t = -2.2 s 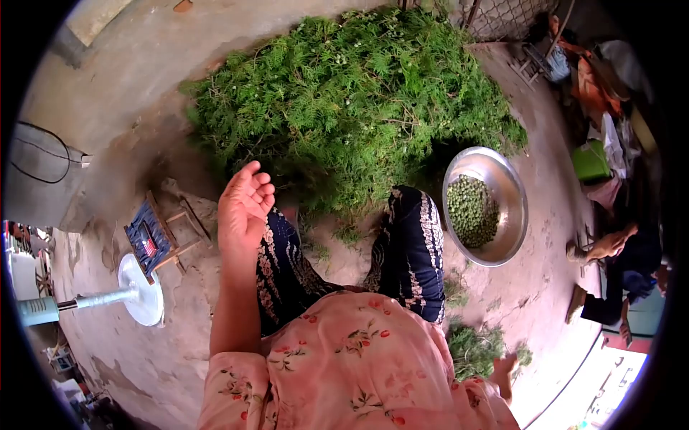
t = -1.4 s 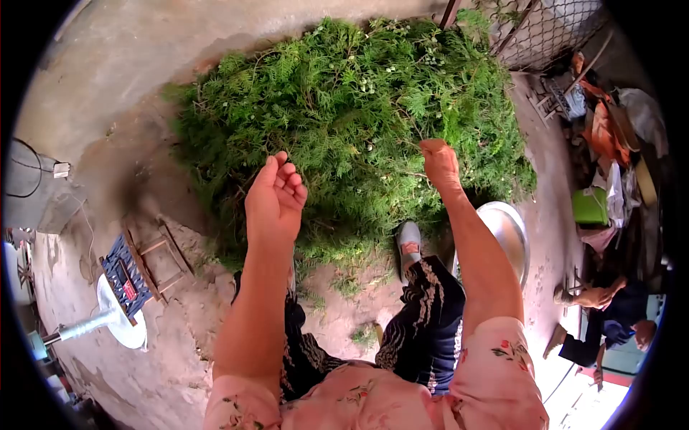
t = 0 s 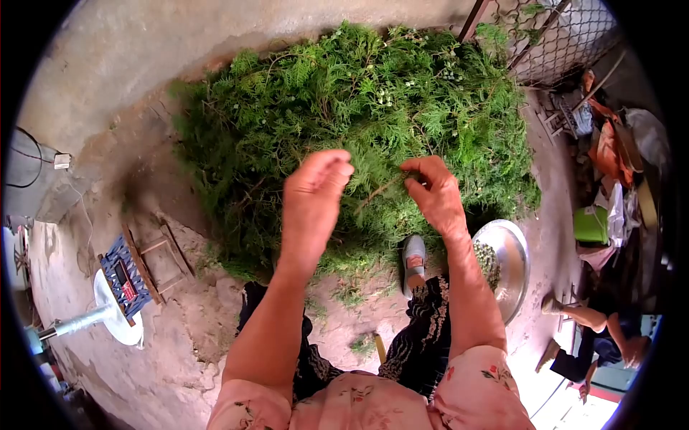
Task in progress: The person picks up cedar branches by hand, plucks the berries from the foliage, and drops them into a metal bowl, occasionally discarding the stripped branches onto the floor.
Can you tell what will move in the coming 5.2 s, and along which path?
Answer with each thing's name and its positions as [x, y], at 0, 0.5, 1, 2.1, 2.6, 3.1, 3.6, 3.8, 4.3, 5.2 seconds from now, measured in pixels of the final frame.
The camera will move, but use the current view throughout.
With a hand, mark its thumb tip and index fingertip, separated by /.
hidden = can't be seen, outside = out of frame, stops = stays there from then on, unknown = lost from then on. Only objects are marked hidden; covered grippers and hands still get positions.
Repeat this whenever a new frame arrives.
small cedar sprig: [382, 181] [403, 205] [408, 201] [418, 215] [419, 226] [403, 195] [400, 197] [409, 233] hidden hidden
handful of green cedar berries: hidden hidden hidden hidden hidden hidden [426, 225] [456, 201] [469, 203] [416, 243]
left hand: [347, 163]/[349, 156] [398, 215]/[395, 209] [397, 206]/[396, 199] [402, 212]/[399, 212] [403, 222]/[405, 218] [395, 198]/[392, 202] [401, 209]/[401, 213] [403, 240]/[402, 242] [355, 250]/[352, 237] [373, 192]/[379, 179]
right hand: [411, 181]/[408, 167] [415, 207]/[406, 188] [422, 195]/[414, 185] [435, 185]/[415, 190] [423, 196]/[410, 200] [417, 205]/[413, 189] [425, 200]/[412, 198] [465, 192]/[459, 178] [480, 189]/[469, 179] [421, 206]/[400, 216]

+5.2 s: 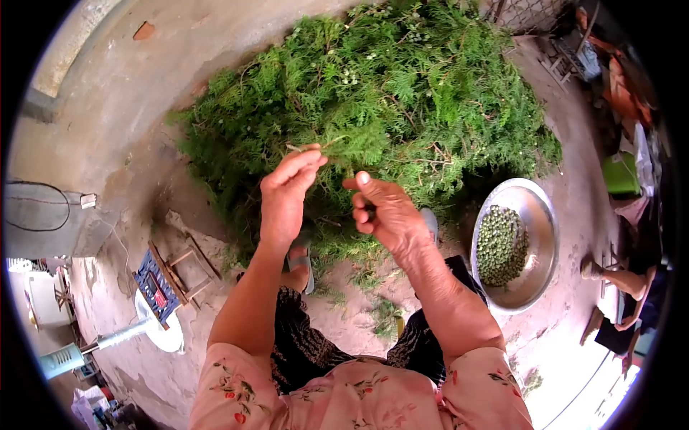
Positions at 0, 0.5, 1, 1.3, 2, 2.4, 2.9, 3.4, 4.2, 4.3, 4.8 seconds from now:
fan-shaped cedar sprig: [350, 143] [365, 143] [333, 164] [331, 167] [385, 225] [388, 308] stops
handful of green cedar berries: [369, 212] [388, 197] [402, 187] [410, 181] [426, 168] [440, 171] [445, 171] [445, 175] [440, 179] stops
left hand: [312, 169]/[316, 155] [315, 178]/[299, 152] [322, 172]/[320, 164] [331, 178]/[332, 173] [384, 239]/[383, 223] [398, 293]/[399, 268] [327, 192]/[324, 178] [311, 191]/[306, 189] [336, 203]/[327, 210] [338, 204]/[328, 212] [338, 196]/[336, 196]
right hand: [363, 172]/[350, 187] [373, 163]/[377, 175] [353, 187]/[359, 184] [348, 179]/[354, 162] [430, 147]/[425, 141] [443, 144]/[431, 146] [449, 143]/[437, 145] [447, 146]/[436, 148] [442, 152]/[431, 155] stops

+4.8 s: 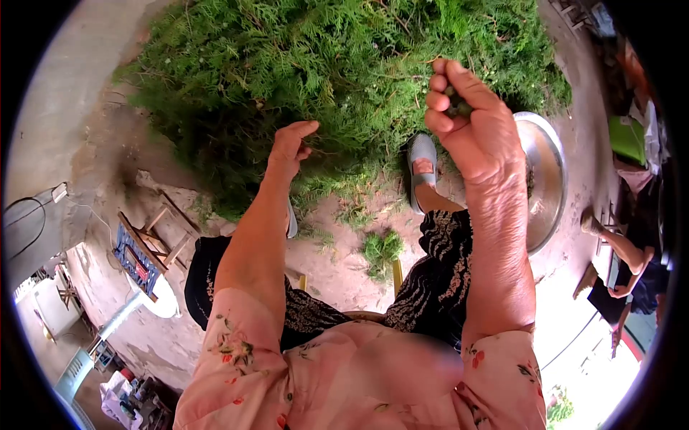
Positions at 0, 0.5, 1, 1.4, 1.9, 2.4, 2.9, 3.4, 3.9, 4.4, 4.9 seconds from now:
forked leafy cedar twig: [321, 145] [314, 115] [312, 120] [305, 127] [264, 118] [276, 121] [342, 117] [333, 123] [325, 130] [337, 142] [392, 246]
handful of green cedar berries: [456, 103] [432, 108] [400, 115] [367, 124] [435, 120] [390, 138] [386, 155] [377, 160] [367, 165] [475, 93] [505, 101]
left hand: [314, 123]/[312, 123] [326, 123]/[341, 116] [309, 119]/[316, 133] [310, 125]/[319, 126] [244, 133]/[262, 126] [261, 130]/[281, 135] [357, 147]/[339, 144] [340, 146]/[337, 142] [329, 141]/[337, 137] [363, 170]/[367, 164] [395, 282]/[399, 253]
right hand: [458, 66]/[441, 67] [361, 131]/[351, 97] [333, 151]/[327, 114] [372, 89]/[348, 88] [430, 83]/[423, 76] [388, 100]/[376, 102] [366, 109]/[366, 98] [345, 119]/[341, 108] [353, 116]/[347, 123] [483, 66]/[470, 61] [529, 68]/[503, 69]

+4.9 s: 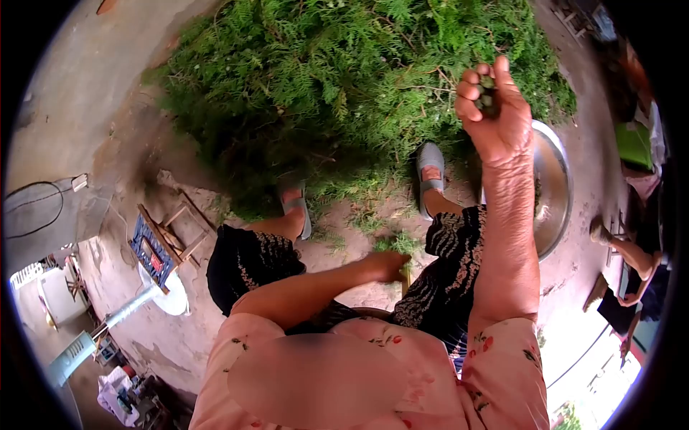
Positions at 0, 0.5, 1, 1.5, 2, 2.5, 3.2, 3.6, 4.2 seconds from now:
short bushy cedar sprig: hidden hidden hidden hidden hidden [285, 101] [340, 95] [345, 104] [346, 105]
handful of green cedar berries: [487, 95] [484, 99] [480, 101] [442, 115] [401, 132] [421, 116] [365, 139] [372, 133] [372, 134]
left hand: [401, 279]/[406, 253] [331, 145]/[330, 142] [333, 142]/[332, 141] [346, 127]/[352, 123] [332, 123]/[334, 125] [279, 106]/[272, 105] [318, 115]/[316, 108] [335, 116]/[342, 112] [334, 116]/[343, 112]
right hand: [504, 64]/[482, 67] [493, 69]/[478, 73] [491, 72]/[475, 74] [379, 128]/[380, 122] [390, 108]/[384, 109] [420, 78]/[406, 90] [357, 105]/[351, 109] [354, 105]/[351, 99] [360, 94]/[349, 101]

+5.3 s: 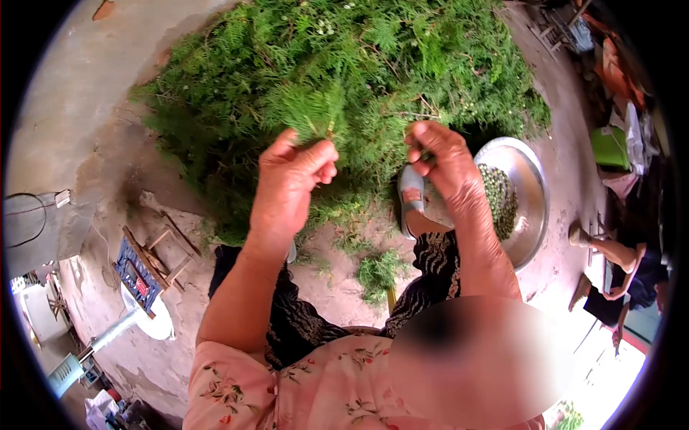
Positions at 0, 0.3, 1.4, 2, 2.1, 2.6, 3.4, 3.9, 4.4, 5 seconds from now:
short bushy cedar sprig: [309, 112] [295, 111] [372, 137] [379, 273] stops
large cedar branch with berries: hidden hidden hidden hidden hidden hidden hidden [164, 195] [164, 195] [158, 209]
left hand: [327, 144]/[325, 137] [317, 141]/[317, 137] [362, 191]/[340, 196] [286, 151]/[292, 142] [262, 136]/[269, 127] [163, 141]/[168, 135] [116, 177]/[120, 170] [108, 199]/[111, 195] [181, 136]/[192, 129] [221, 135]/[233, 131]
right hand: [423, 126]/[414, 134] [493, 178]/[495, 176] [388, 163]/[378, 152] [387, 225]/[386, 221] [387, 212]/[381, 211] [294, 185]/[296, 181] [267, 161]/[265, 158] [281, 146]/[280, 143] [229, 172]/[216, 161] [243, 160]/[246, 155]

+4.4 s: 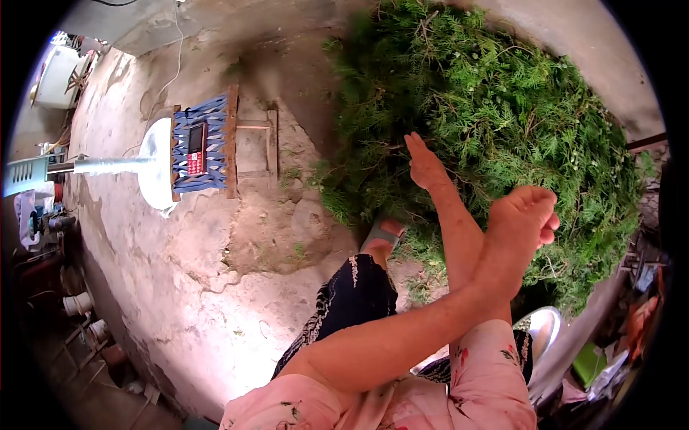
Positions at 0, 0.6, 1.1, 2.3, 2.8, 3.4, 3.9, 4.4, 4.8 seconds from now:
large cedar branch with berries: [379, 159] [419, 182] [523, 193] [573, 252] [581, 269] [581, 281] [557, 281] [567, 245] [577, 257]
left hand: [549, 197]/[552, 200] [561, 241]/[561, 243] [537, 219]/[524, 216] [564, 270]/[561, 258] [582, 289]/[587, 278] [573, 257]/[573, 250] [556, 268]/[530, 260] [574, 244]/[566, 247] [577, 273]/[571, 275]
right hand: [412, 162]/[408, 138] [469, 195]/[471, 190] [555, 257]/[557, 248] [583, 288]/[578, 287] [572, 290]/[570, 286] [575, 299]/[571, 302] [555, 331]/[564, 326] [578, 305]/[578, 296] [596, 302]/[601, 292]

